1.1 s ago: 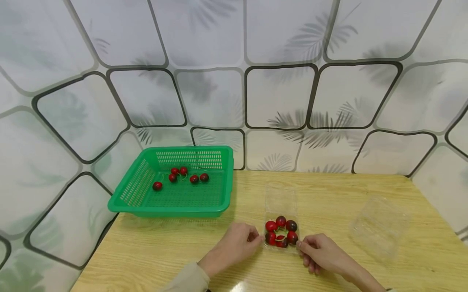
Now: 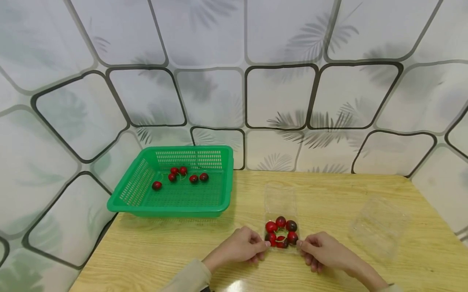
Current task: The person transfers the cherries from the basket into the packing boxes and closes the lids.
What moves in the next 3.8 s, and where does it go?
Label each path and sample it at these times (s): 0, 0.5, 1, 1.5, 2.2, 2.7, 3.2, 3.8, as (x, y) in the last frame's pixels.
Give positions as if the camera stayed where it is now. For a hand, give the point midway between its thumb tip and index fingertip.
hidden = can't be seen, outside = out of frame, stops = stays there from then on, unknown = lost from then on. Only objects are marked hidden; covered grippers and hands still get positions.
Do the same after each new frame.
right hand: (299, 248) (302, 199) (299, 184) (297, 183) (298, 181) (300, 179) (302, 178) (300, 183)

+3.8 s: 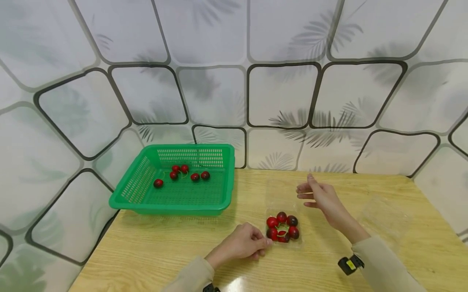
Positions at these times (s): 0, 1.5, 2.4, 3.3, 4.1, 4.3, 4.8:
clear plastic clamshell box: (283, 217) (283, 225) stops
right hand: (302, 182) (295, 217) (295, 223) (301, 241) (300, 247) stops

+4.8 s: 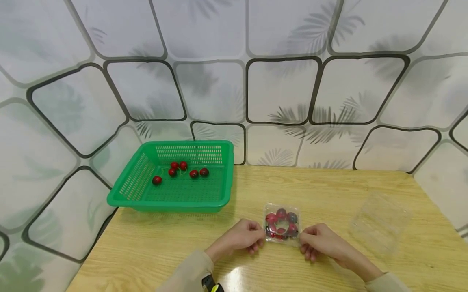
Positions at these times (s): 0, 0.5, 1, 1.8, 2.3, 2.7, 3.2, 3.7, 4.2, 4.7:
clear plastic clamshell box: (282, 224) (281, 224) (282, 223) (283, 224) (283, 224) (282, 224) (282, 219) (289, 207) (301, 193) (307, 188)
left hand: (263, 238) (263, 238) (263, 238) (263, 238) (263, 238) (262, 240) (259, 244) (250, 243) (237, 242) (234, 240)
right hand: (299, 243) (298, 244) (299, 244) (300, 245) (301, 234) (287, 228) (285, 230) (291, 216) (302, 203) (308, 199)

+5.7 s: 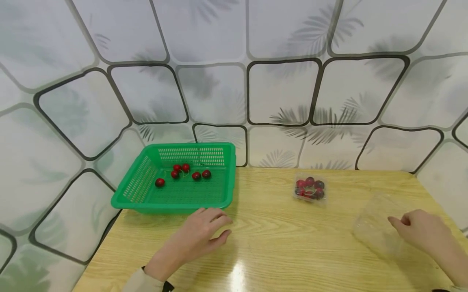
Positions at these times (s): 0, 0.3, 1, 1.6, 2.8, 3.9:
clear plastic clamshell box: (381, 225) (381, 225) (380, 229) (377, 226) (312, 237) (290, 239)
left hand: (230, 229) (227, 219) (204, 190) (179, 181) (197, 174) (194, 189)
right hand: (394, 225) (395, 241) (397, 251) (394, 240) (335, 251) (317, 274)

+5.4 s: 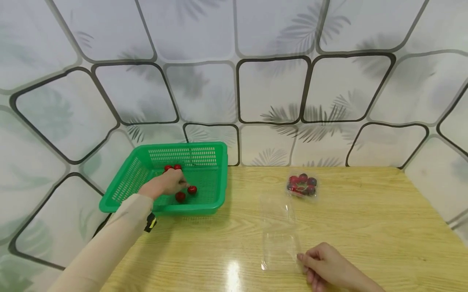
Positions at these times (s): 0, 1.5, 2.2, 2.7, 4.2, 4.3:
pair of red cherries: (186, 194) (181, 191) (177, 191) (182, 185) (202, 186) (204, 186)
left hand: (185, 190) (181, 180) (180, 180) (179, 177) (194, 175) (195, 176)
right hand: (302, 267) (298, 256) stops

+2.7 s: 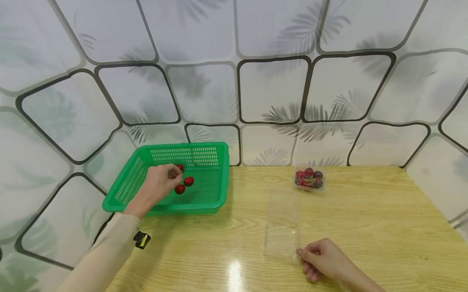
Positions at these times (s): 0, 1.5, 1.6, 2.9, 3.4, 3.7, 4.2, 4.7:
pair of red cherries: (184, 185) (203, 186) (205, 186) (219, 194) (230, 201) (233, 203) (240, 212) (246, 217)
left hand: (181, 176) (196, 175) (196, 175) (211, 183) (221, 190) (224, 193) (231, 200) (237, 206)

